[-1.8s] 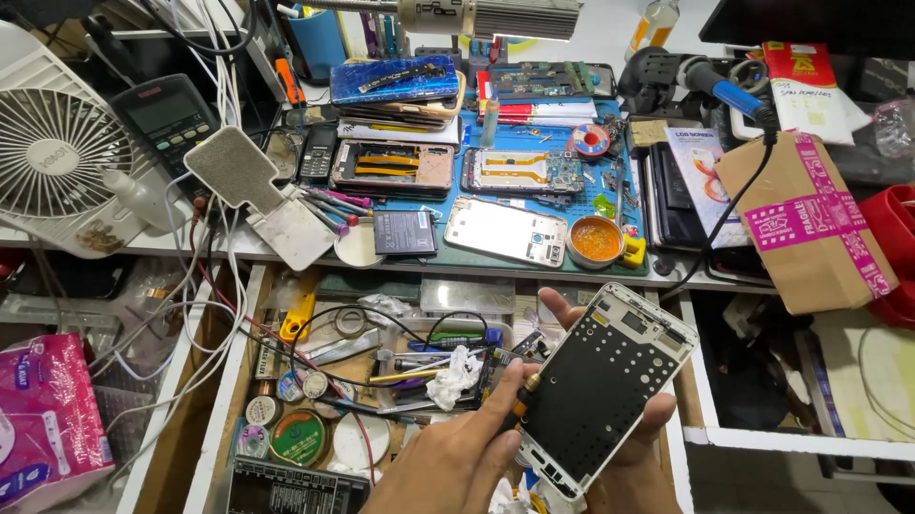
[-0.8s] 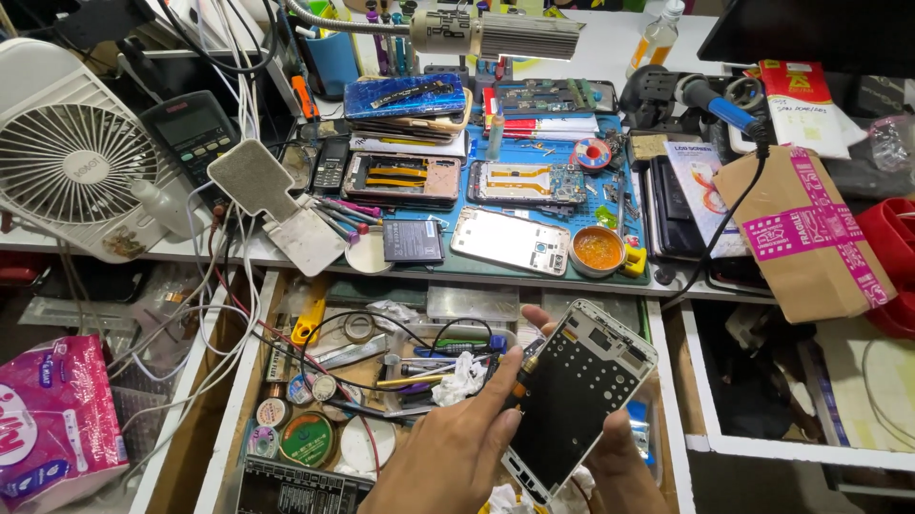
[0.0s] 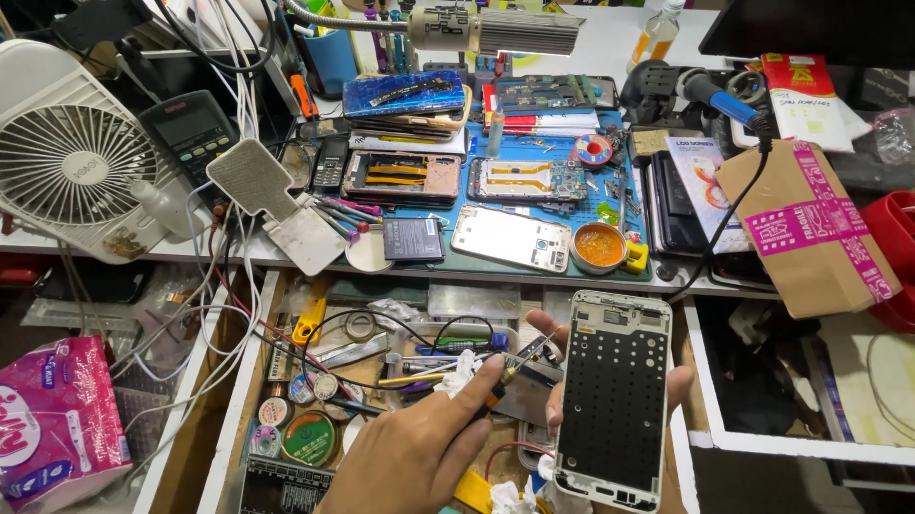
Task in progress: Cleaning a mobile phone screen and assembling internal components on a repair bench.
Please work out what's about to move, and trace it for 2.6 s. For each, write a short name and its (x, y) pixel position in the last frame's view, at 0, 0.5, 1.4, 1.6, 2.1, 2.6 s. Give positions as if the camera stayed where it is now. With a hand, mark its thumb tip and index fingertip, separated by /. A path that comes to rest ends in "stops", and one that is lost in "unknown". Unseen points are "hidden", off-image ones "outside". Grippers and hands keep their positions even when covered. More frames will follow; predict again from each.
orange and black rotary tool: (483, 404) (488, 405) (454, 389) (438, 388) (438, 378) (461, 393)
left hand: (483, 429)/(496, 352) (488, 436)/(498, 360) (463, 406)/(464, 327) (466, 400)/(449, 315) (476, 393)/(456, 347) (475, 403)/(480, 353)
right hand: (653, 372)/(524, 309) (667, 371)/(521, 324) (640, 378)/(489, 360) (683, 364)/(522, 355) (677, 346)/(519, 348) (657, 382)/(498, 383)

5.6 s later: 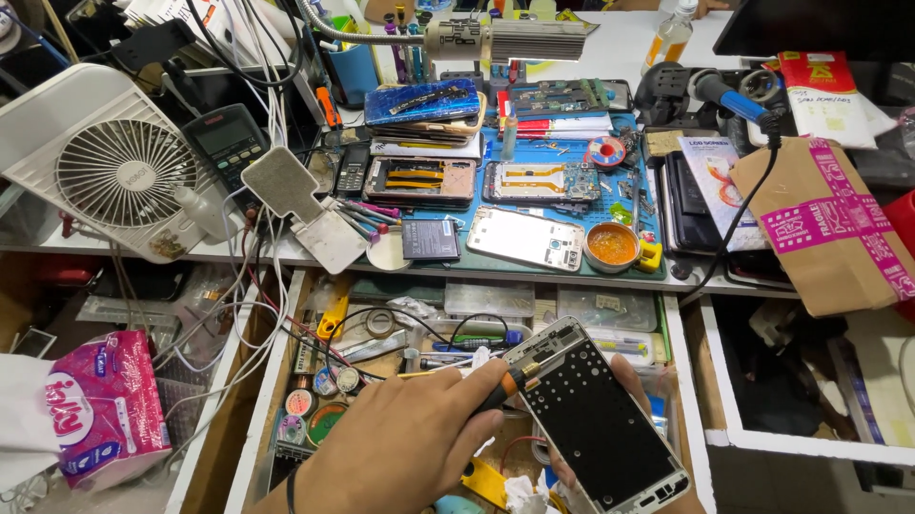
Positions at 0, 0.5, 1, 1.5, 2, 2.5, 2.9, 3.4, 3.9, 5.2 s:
white phone frame with black perforated plate: hidden hidden (601, 412) (633, 364) (643, 353) (663, 357) (662, 362) (649, 362) (642, 362) (522, 320)
orange and black rotary tool: (490, 395) (501, 404) (445, 347) (291, 341) (274, 351) (427, 441) (399, 374) (343, 362) stops
teal rubber air blower: (457, 507) (457, 507) (457, 507) (457, 507) (457, 507) (457, 507) (457, 507) (457, 507) hidden (514, 251)
left hand: (496, 420)/(501, 372) (508, 430)/(504, 390) (460, 362)/(468, 310) (258, 310)/(292, 263) (311, 400)/(238, 302) (431, 466)/(453, 434) (406, 398)/(412, 366) (444, 487)/(479, 450) outside/(491, 505) (537, 197)/(514, 189)

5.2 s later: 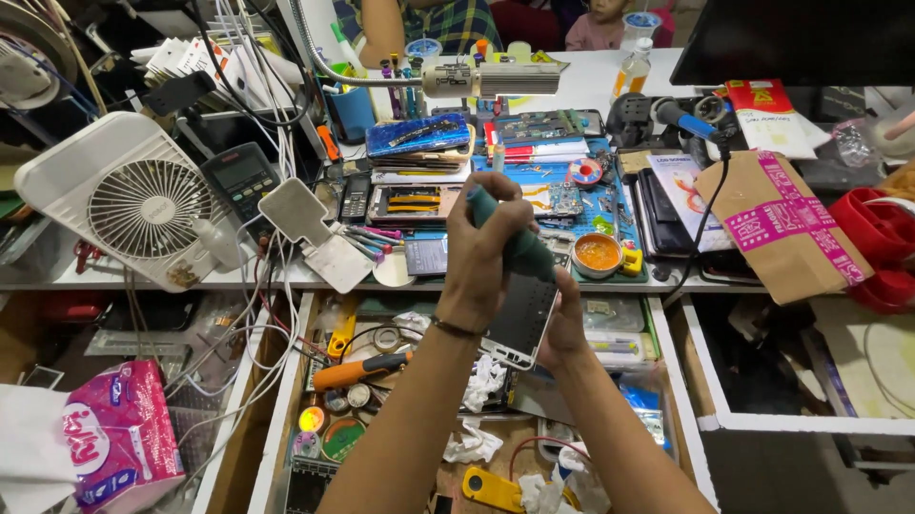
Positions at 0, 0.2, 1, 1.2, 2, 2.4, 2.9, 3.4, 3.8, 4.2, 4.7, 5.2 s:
white phone frame with black perforated plate: (522, 314) (539, 277) (541, 264) (536, 266) (503, 309) (508, 325) (511, 317) (522, 312) (529, 312) (534, 309) (620, 310) (679, 313)
teal rubber air blower: (515, 243) (474, 264) (482, 294) (459, 300) (470, 230) (501, 224) (481, 214) (434, 261) (442, 301) (455, 364) outside outside
grey-backed phone display panel: (537, 370) (537, 370) (537, 370) (537, 370) (537, 370) (537, 370) (537, 370) (537, 370) (537, 370) (537, 370) (537, 370) (591, 371)
left hand: (530, 198)/(510, 194) (478, 222)/(463, 233) (503, 276)/(487, 274) (467, 271)/(454, 277) (491, 201)/(478, 204) (523, 197)/(508, 193) (494, 196)/(479, 193) (444, 236)/(435, 249) (450, 277)/(437, 290) (462, 337)/(439, 350) (520, 465)/(502, 443) (523, 401)/(572, 340)
right hand: (559, 267)/(508, 257) (574, 253)/(516, 231) (579, 248)/(521, 224) (579, 246)/(521, 222) (544, 282)/(477, 267) (551, 289)/(474, 276) (558, 287)/(479, 270) (566, 294)/(490, 275) (570, 291)/(502, 264) (578, 295)/(510, 267) (670, 305)/(596, 263) (725, 325)/(676, 272)

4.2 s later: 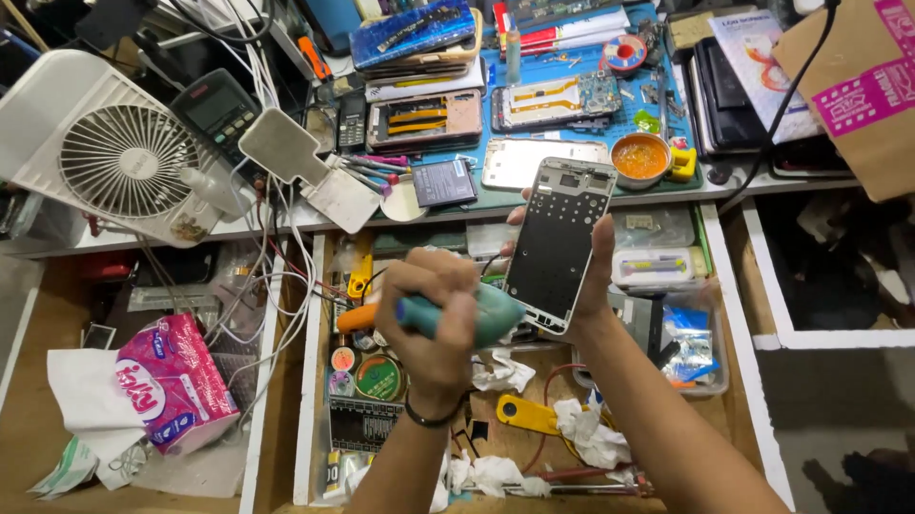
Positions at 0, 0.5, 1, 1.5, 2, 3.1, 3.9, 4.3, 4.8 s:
white phone frame with black perforated plate: (558, 244) (665, 239) (742, 236) (729, 237) (611, 306) (613, 314) (674, 289) (590, 284) (558, 263)
teal rubber air blower: (469, 314) (482, 462) (527, 449) (527, 449) (527, 449) (527, 449) (527, 449) (527, 449) hidden
black phone screen with flex cable: hidden hidden hidden (572, 324) (505, 240) (530, 302) (507, 312) (516, 298) (497, 255)
grey-backed phone display panel: (636, 321) (636, 321) (622, 318) (629, 317) hidden hidden (593, 347) stops
left hand: (468, 294)/(443, 308) (548, 414)/(530, 387) (552, 338)/(606, 271) (537, 375)/(576, 275) (496, 306)/(464, 205) (498, 273)/(559, 270) (492, 298)/(531, 268) (512, 301)/(551, 249) (524, 263)/(573, 272)
right hand: (611, 224)/(527, 195) (732, 230)/(633, 182) (806, 249)/(740, 183) (798, 238)/(723, 186) (667, 294)/(568, 249) (653, 264)/(556, 269) (617, 329)/(710, 285) (597, 322)/(557, 357) (590, 283)/(527, 342)

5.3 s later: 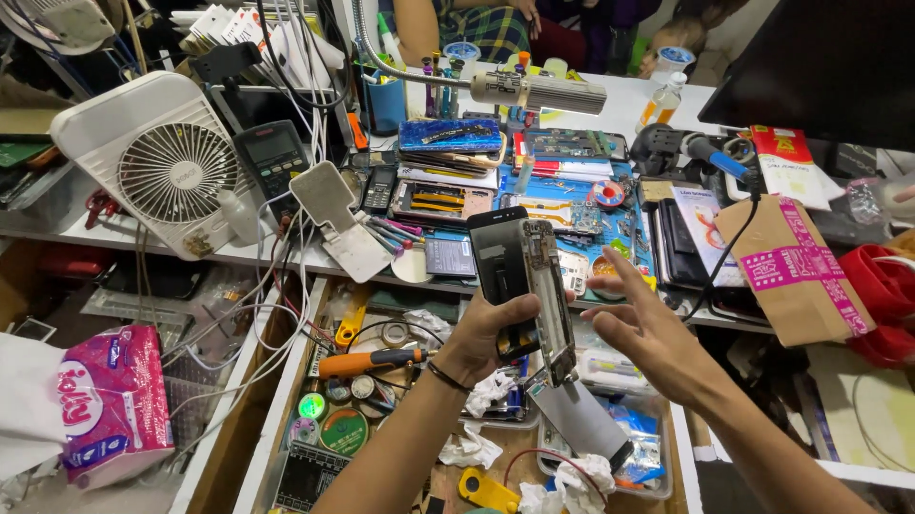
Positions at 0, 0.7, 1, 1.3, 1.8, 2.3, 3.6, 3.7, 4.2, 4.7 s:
white phone frame with black perforated plate: (549, 301) (593, 293) (642, 273) (677, 266) (678, 259) (663, 262) (629, 263) (631, 264) (639, 267) (637, 273)
black phone screen with flex cable: (505, 278) (492, 243) (552, 237) (575, 271) (582, 280) (579, 265) (557, 242) (557, 241) (577, 246) (588, 265)
left hand: (550, 301)/(549, 280) (490, 226)/(530, 236) (561, 268)/(541, 204) (592, 323)/(556, 221) (597, 334)/(562, 230) (595, 319)/(559, 218) (583, 282)/(542, 206) (584, 280)/(540, 205) (600, 288)/(559, 208) (604, 311)/(571, 228)
right hand: (590, 328)/(610, 241) (594, 337)/(573, 258) (627, 322)/(612, 239) (649, 316)/(643, 247) (648, 310)/(646, 225) (632, 305)/(627, 237) (611, 317)/(602, 265) (610, 319)/(604, 263) (601, 325)/(593, 288) (587, 339)/(585, 330)

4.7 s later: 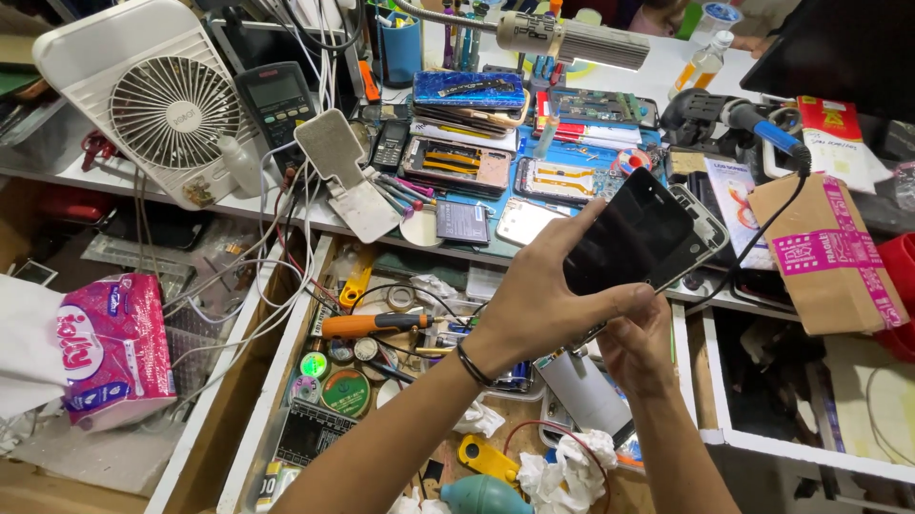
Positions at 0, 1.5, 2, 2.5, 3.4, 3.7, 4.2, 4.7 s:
white phone frame with black perforated plate: (672, 250) (635, 273) (608, 275) (590, 267) (603, 267) (609, 270) (619, 269) (657, 255)
black phone screen with flex cable: (625, 238) (603, 266) (596, 267) (569, 262) (564, 272) (551, 279) (531, 281) (507, 275)
left hand: (641, 291)/(606, 196) (608, 327)/(595, 227) (596, 320)/(591, 227) (573, 290)/(578, 219) (575, 280)/(573, 228) (563, 279)/(560, 235) (543, 269)/(537, 229) (503, 255)/(517, 239)
right hand: (610, 318)/(608, 309) (588, 350)/(594, 276) (575, 346)/(583, 265) (567, 338)/(585, 243) (586, 324)/(596, 246) (603, 310)/(600, 246) (621, 304)/(622, 232) (653, 292)/(652, 230)

